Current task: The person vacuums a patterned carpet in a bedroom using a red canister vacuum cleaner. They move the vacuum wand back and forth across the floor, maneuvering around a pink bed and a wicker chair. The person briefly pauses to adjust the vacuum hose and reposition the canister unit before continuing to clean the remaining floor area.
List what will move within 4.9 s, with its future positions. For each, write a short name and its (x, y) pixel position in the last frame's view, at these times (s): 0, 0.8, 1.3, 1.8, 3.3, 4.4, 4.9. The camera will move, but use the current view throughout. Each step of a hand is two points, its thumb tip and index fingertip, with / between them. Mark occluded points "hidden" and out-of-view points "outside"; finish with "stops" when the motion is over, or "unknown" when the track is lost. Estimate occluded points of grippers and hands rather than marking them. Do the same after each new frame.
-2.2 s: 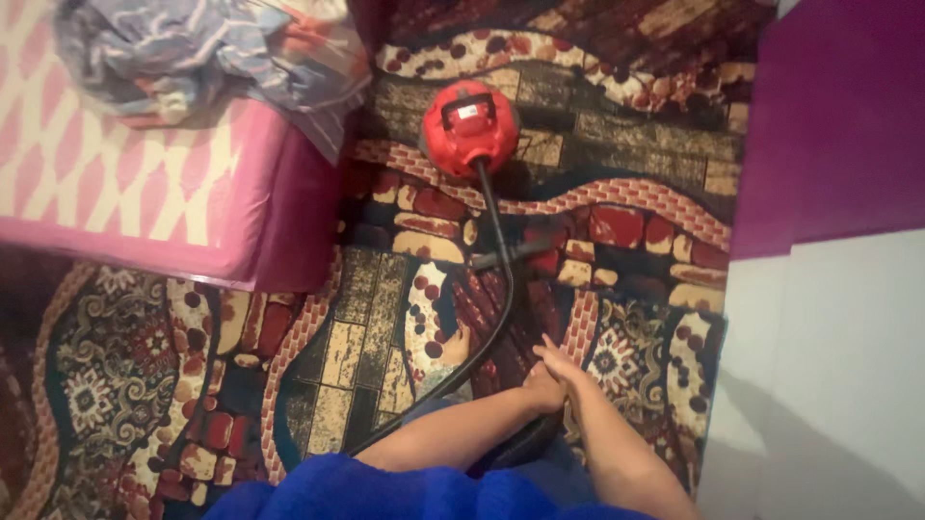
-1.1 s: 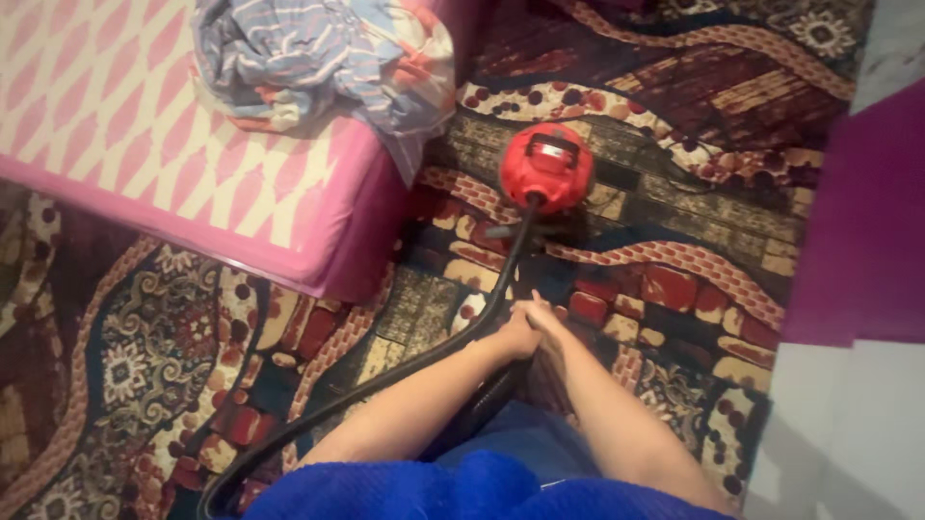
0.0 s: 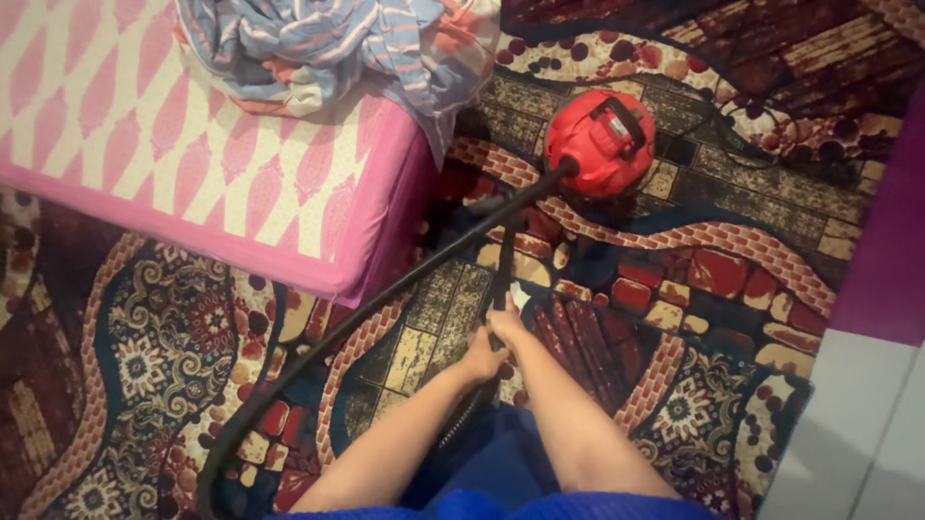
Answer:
black vacuum wand with hose: (504, 267) (568, 421) (525, 297) (518, 215) (636, 478) (848, 515) outside
left hand: (509, 351)/(491, 325) (599, 493)/(570, 452) (568, 378)/(534, 348) (537, 300)/(514, 271) outside/(610, 514) outside outside
right hand: (484, 306)/(511, 280) (557, 453)/(554, 404) (523, 340)/(535, 302) (508, 254)/(524, 229) (601, 493)/(609, 459) outside/(829, 497) outside

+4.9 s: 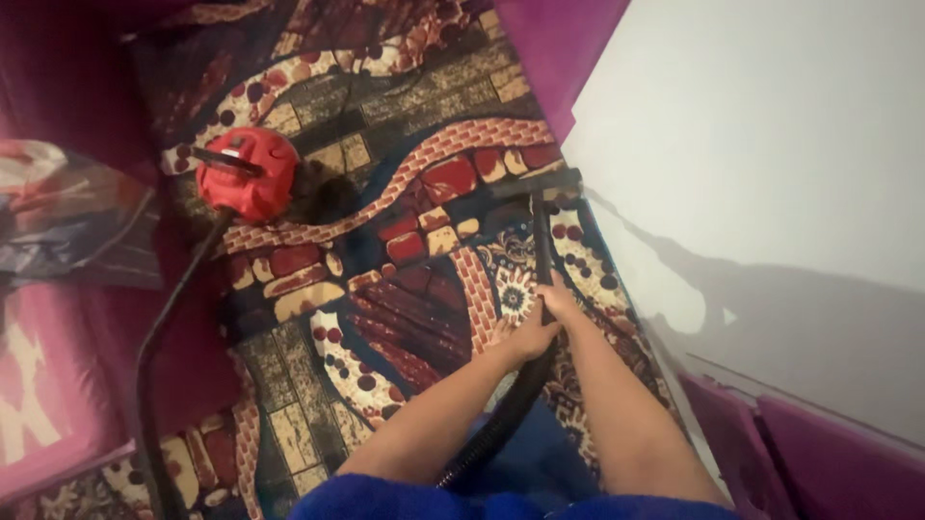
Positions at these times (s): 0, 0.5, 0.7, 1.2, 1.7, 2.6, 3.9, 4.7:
black vacuum wand with hose: (542, 248) (575, 326) (578, 355) (564, 342) (546, 319) (583, 381) (576, 354) (570, 324)
left hand: (561, 325)/(538, 297) (609, 406)/(572, 371) (617, 435)/(593, 398) (588, 431)/(562, 398) (584, 397)/(561, 375) (627, 466)/(592, 435) (605, 418)/(563, 393) (601, 394)/(570, 370)
right hand: (532, 283)/(546, 262) (568, 363)/(567, 343) (573, 390)/(575, 371) (556, 378)/(559, 350) (547, 350)/(551, 330) (592, 419)/(592, 401) (568, 366)/(564, 373) (570, 365)/(570, 380)

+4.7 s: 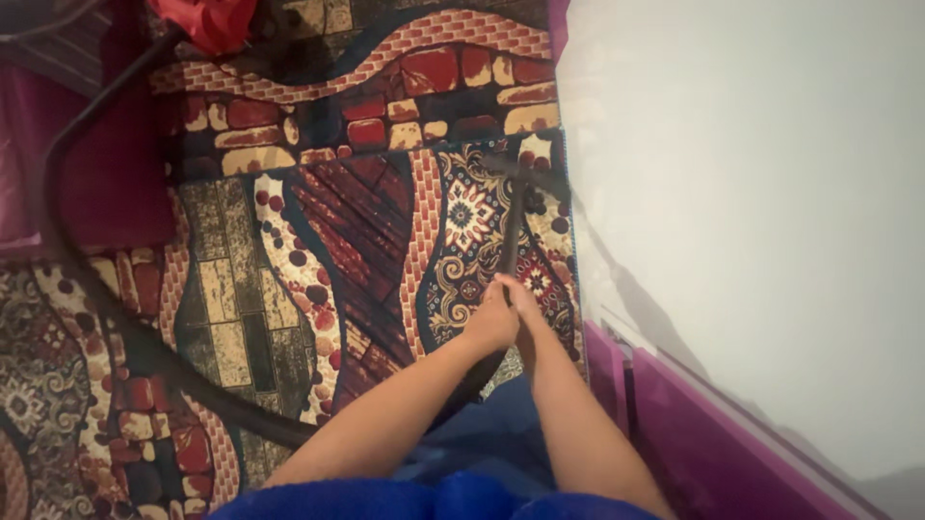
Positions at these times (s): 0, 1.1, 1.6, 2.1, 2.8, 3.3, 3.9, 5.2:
black vacuum wand with hose: (512, 234) (486, 314) (454, 369) (466, 321) (534, 244) (505, 287) (446, 428) (553, 480)
left hand: (513, 310)/(494, 280) (507, 394)/(484, 367) (476, 432)/(452, 403) (484, 400)/(470, 361) outside/(335, 516) (322, 425)/(285, 435) outside outside
right hand: (497, 277)/(492, 291) (475, 352)/(470, 357) (447, 394)/(442, 398) (451, 351)/(448, 355) (503, 249)/(504, 261) (495, 293)/(490, 309) (451, 418)/(442, 434) (511, 434)/(515, 429)

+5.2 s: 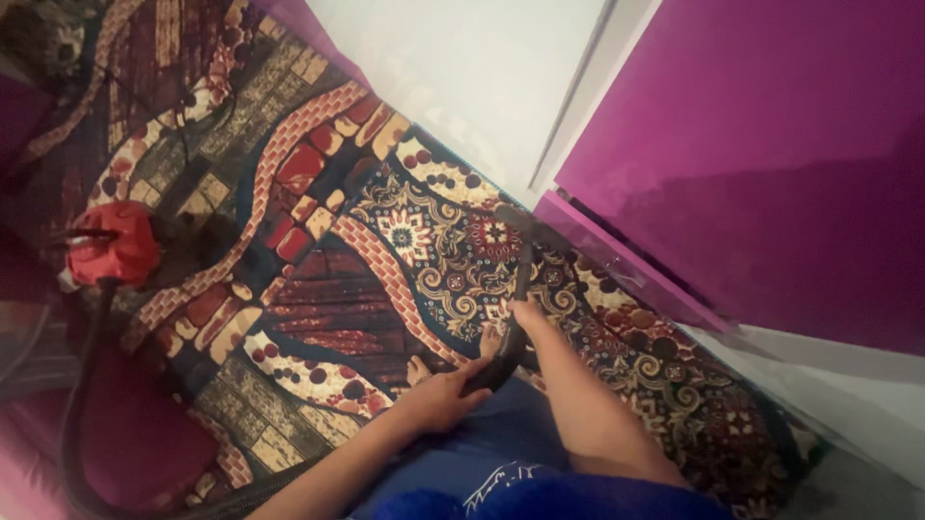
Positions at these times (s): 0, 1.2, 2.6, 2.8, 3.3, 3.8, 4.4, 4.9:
black vacuum wand with hose: (522, 274) (382, 386) (502, 351) (470, 368) (396, 412) (453, 411) (600, 479) (703, 490)
left hand: (486, 394)/(485, 353) (337, 494)/(359, 471) (415, 494)/(442, 446) (398, 510)/(421, 465) outside/(371, 496) (413, 490)/(436, 431) outside outside/(595, 512)
right hand: (504, 293)/(511, 291) (386, 410)/(402, 388) (487, 371)/(509, 354) (463, 388)/(487, 374) (399, 399)/(397, 389) (422, 412)/(422, 402) (564, 442)/(557, 433) (653, 455)/(650, 447)

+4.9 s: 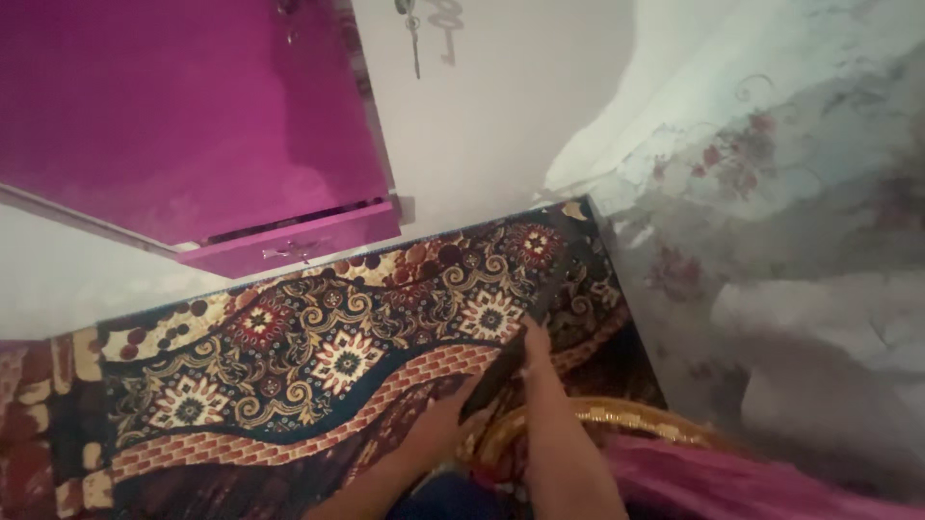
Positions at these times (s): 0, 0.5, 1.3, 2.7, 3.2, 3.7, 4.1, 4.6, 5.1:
black vacuum wand with hose: (548, 295) (574, 267) (532, 304) (318, 511) (360, 413) (366, 368) (378, 360) (377, 368) (355, 426)
left hand: (486, 416)/(480, 370) (509, 358)/(505, 318) (477, 417)/(468, 373) outside outside/(331, 491) (371, 449)/(363, 416) (389, 451)/(383, 458) (383, 456)/(354, 416) outside/(364, 503)
right hand: (524, 313)/(524, 312) (562, 278)/(556, 283) (503, 332)/(515, 329) outside (372, 418)/(361, 421) (378, 384)/(372, 392) (373, 385)/(367, 391) (373, 393)/(372, 404) (357, 450)/(353, 460)

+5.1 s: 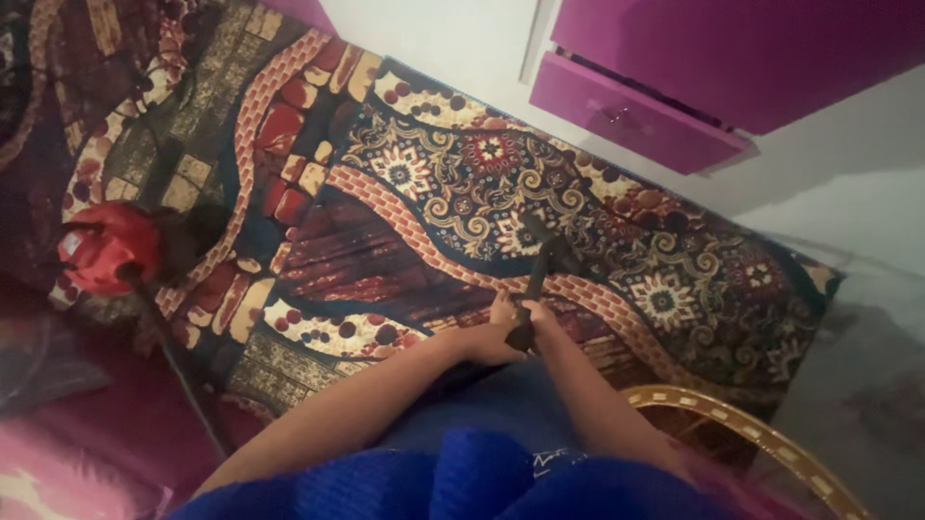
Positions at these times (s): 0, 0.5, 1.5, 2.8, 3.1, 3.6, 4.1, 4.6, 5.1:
black vacuum wand with hose: (538, 277) (449, 333) (325, 194) (311, 295) (302, 347) (288, 317) (258, 259) (273, 274) (275, 337)
left hand: (525, 360)/(525, 339) (432, 417)/(436, 398) (330, 274)/(328, 245) (320, 359)/(326, 346) (324, 408)/(336, 393) (306, 400)/(304, 360) (257, 354)/(272, 329) (296, 361)/(298, 338) (289, 427)/(301, 400)
right hand: (516, 294)/(508, 299) (437, 349)/(436, 352) (332, 224)/(344, 203) (316, 320)/(333, 295) (308, 372)/(312, 371) (304, 334)/(324, 309) (289, 279)/(309, 257) (297, 305)/(305, 286) (304, 361)/(308, 349)

